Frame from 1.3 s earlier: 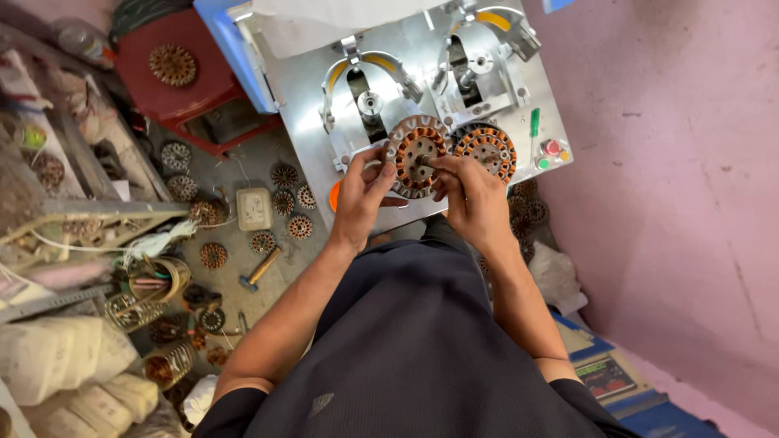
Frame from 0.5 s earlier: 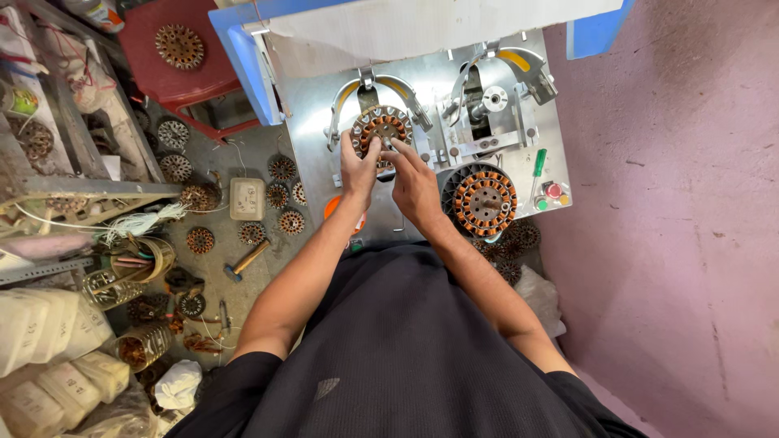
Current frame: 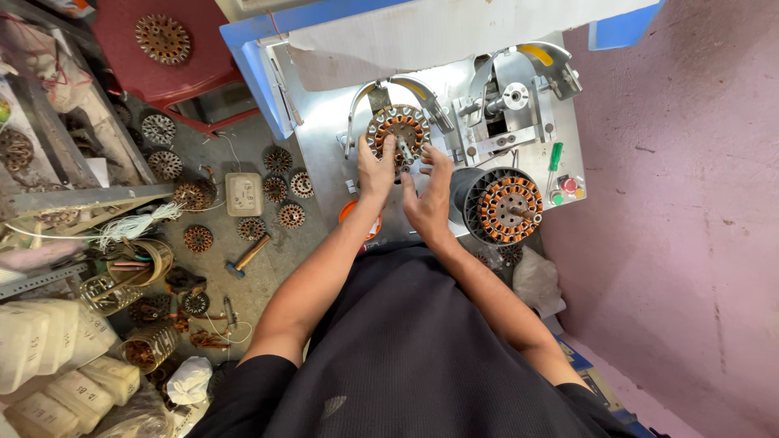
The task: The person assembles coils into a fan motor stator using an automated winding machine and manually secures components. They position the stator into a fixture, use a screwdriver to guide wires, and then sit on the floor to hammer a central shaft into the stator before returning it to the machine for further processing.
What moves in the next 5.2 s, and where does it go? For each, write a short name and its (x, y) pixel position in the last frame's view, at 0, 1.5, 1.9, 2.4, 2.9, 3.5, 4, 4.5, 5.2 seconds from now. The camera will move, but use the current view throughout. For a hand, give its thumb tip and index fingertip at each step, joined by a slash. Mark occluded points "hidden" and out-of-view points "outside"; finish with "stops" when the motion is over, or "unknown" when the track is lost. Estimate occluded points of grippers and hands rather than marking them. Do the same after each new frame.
copper-wound stator with white insulation: (398, 135) (393, 128) (389, 126) (388, 131) (390, 133) (394, 131) (398, 124) (398, 124) (399, 117)
L-shaped hex key: hidden (416, 205) (408, 203) (410, 191) (417, 182) (426, 165) (427, 157) (430, 155) (425, 167)
left hand: (390, 136)/(377, 131) (386, 129)/(379, 135) (365, 144)/(371, 145) (402, 159)/(401, 149) (404, 158)/(401, 146) (406, 155)/(401, 144) (415, 164)/(362, 125) (420, 155)/(366, 113) (413, 138)/(418, 135)
right hand: (407, 174)/(427, 146) (407, 232)/(411, 221) (408, 215)/(412, 211) (416, 197)/(419, 191) (420, 192)/(426, 185) (440, 169)/(439, 167) (440, 159)/(428, 170) (442, 152)/(432, 165) (431, 153)/(421, 167)

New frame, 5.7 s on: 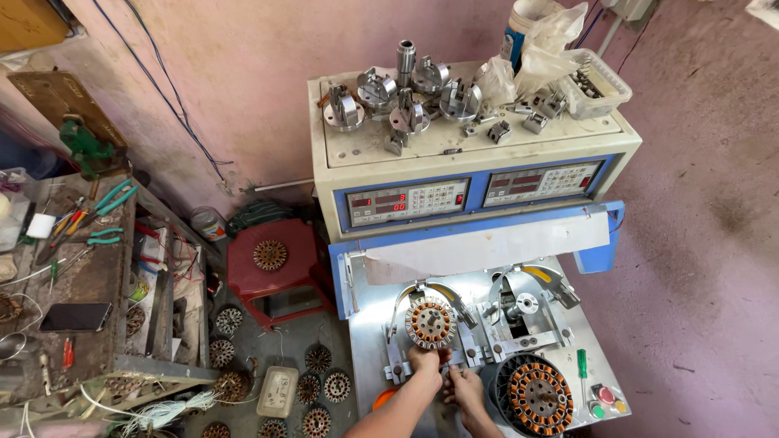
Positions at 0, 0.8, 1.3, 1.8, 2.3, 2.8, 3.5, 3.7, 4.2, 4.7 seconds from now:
L-shaped hex key: hidden hidden (442, 355) (444, 354) (446, 380) (447, 392) stops
left hand: (434, 341)/(436, 337) (425, 344)/(428, 342) (422, 349)/(428, 346) (426, 350)/(429, 347) (439, 360)/(398, 331) (441, 354)/(403, 326) outside outside/(390, 436) outside outside
right hand: (449, 360)/(444, 374) (441, 362)/(446, 368) (450, 365)/(446, 378) (445, 368)/(449, 375) (454, 404)/(458, 411) (452, 418)/(464, 420) (454, 430)/(456, 405) (452, 425)/(456, 403) (437, 403)/(443, 386) (428, 395)/(434, 380)

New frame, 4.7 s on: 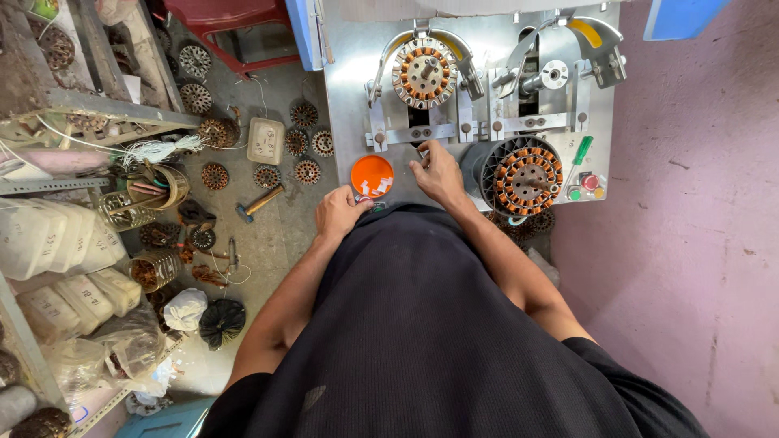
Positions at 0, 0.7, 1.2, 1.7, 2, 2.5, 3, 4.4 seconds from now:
left hand: (371, 202)/(349, 205) (418, 149)/(387, 118) (438, 110)/(387, 74) (414, 159)/(390, 137) (379, 200)/(363, 195) (378, 205)/(363, 193) (382, 212)/(361, 194) (426, 133)/(433, 136)
right hand: (412, 161)/(422, 147) (460, 49)/(453, 39) (452, 131)/(448, 122) (449, 158)/(446, 151) (444, 194)/(437, 186) (446, 192)/(442, 181) (447, 193)/(446, 184) (437, 175)/(439, 170)

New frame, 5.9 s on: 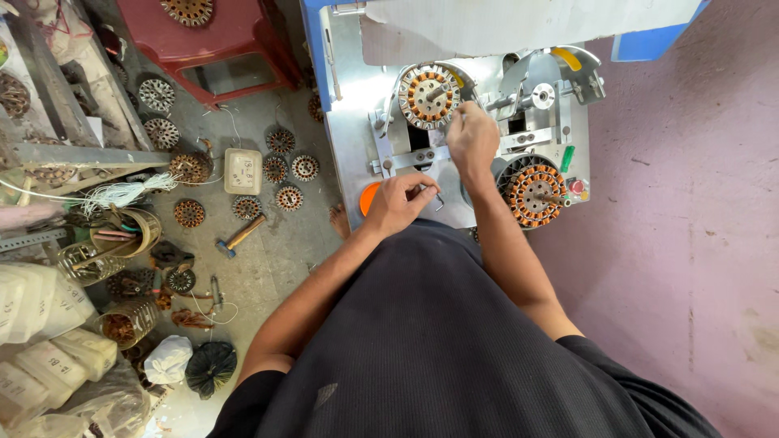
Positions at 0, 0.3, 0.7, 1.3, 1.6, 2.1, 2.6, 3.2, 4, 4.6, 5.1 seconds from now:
L-shaped hex key: (439, 202) (439, 202) (439, 202) (439, 202) (439, 202) (439, 202) (433, 180) (430, 182) (427, 185) (441, 153) (448, 149)
left hand: (435, 190)/(435, 190) (431, 195)/(432, 194) (416, 196)/(416, 193) (416, 203)/(413, 201) (415, 201)/(412, 198) (409, 200)/(405, 196) (394, 209)/(388, 204) (390, 204)/(386, 190) (423, 173)/(414, 166) (421, 132)/(418, 127) (423, 129)/(416, 124)
right hand: (455, 112)/(454, 113) (435, 86)/(437, 90) (430, 97)/(431, 101) (445, 79)/(446, 88) (432, 96)/(434, 100) (435, 85)/(435, 87) (429, 190)/(439, 177) (417, 198)/(417, 190) (431, 188)/(428, 190) (444, 161)/(444, 153) (446, 160)/(449, 151)

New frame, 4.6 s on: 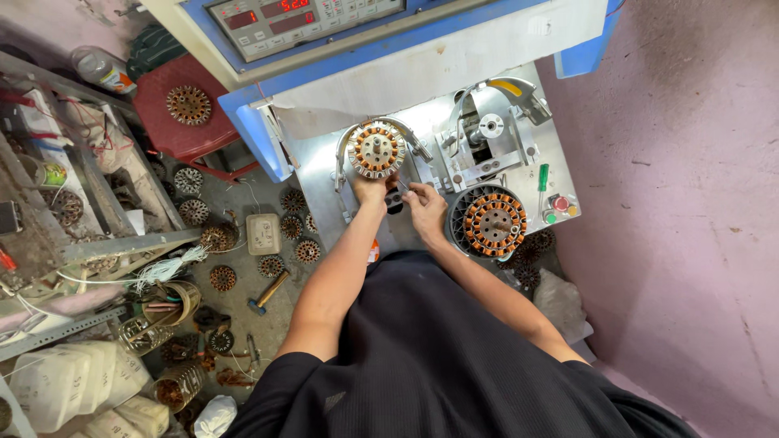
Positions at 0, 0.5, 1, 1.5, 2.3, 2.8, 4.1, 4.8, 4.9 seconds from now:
left hand: (389, 169)/(386, 165) (392, 166)/(386, 163) (390, 167)/(385, 165) (391, 166)/(385, 163) (383, 167)/(382, 165) (391, 168)/(390, 167) (491, 200)/(485, 189) (510, 194)/(509, 186) (503, 188)/(503, 181)
right hand: (410, 193)/(410, 186) (410, 191)/(413, 183) (421, 178)/(420, 180) (422, 174)/(420, 176) (415, 176)/(416, 175) (411, 191)/(412, 190) (545, 222)/(545, 200) (546, 221)/(546, 209) (548, 218)/(548, 207)

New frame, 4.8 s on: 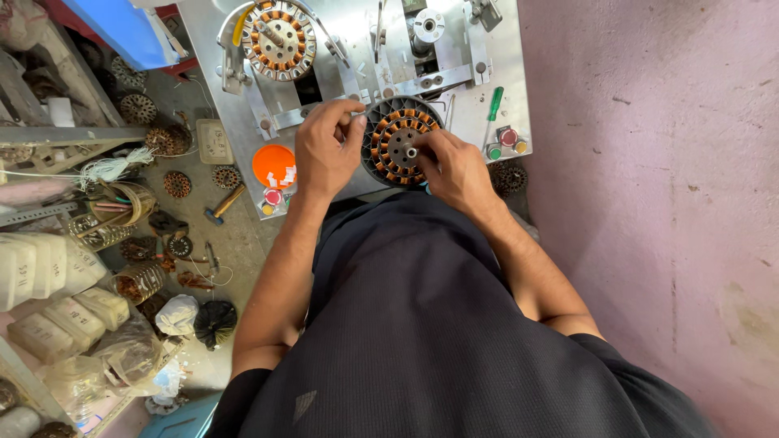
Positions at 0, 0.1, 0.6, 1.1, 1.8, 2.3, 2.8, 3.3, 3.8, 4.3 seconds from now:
dark copper-wound stator with shaft: (404, 146) (404, 146) (404, 146) (404, 146) (404, 146) (408, 141) (401, 205) (416, 155) (392, 145) (397, 145)
left hand: (363, 119)/(360, 109) (354, 111)/(352, 101) (389, 137)/(393, 116) (369, 126)/(371, 122) (397, 164)/(396, 138) (414, 154)/(407, 149) (368, 211)/(363, 203) (231, 174)/(221, 171) (182, 140)/(164, 119) (335, 132)/(341, 114)
right hand: (418, 157)/(417, 142) (421, 153)/(419, 140) (461, 149)/(481, 138) (414, 160)/(422, 159) (477, 182)/(471, 188) (489, 213)/(485, 212) (440, 219)/(404, 130) (356, 215)/(374, 109) (332, 186)/(323, 117) (358, 157)/(405, 93)

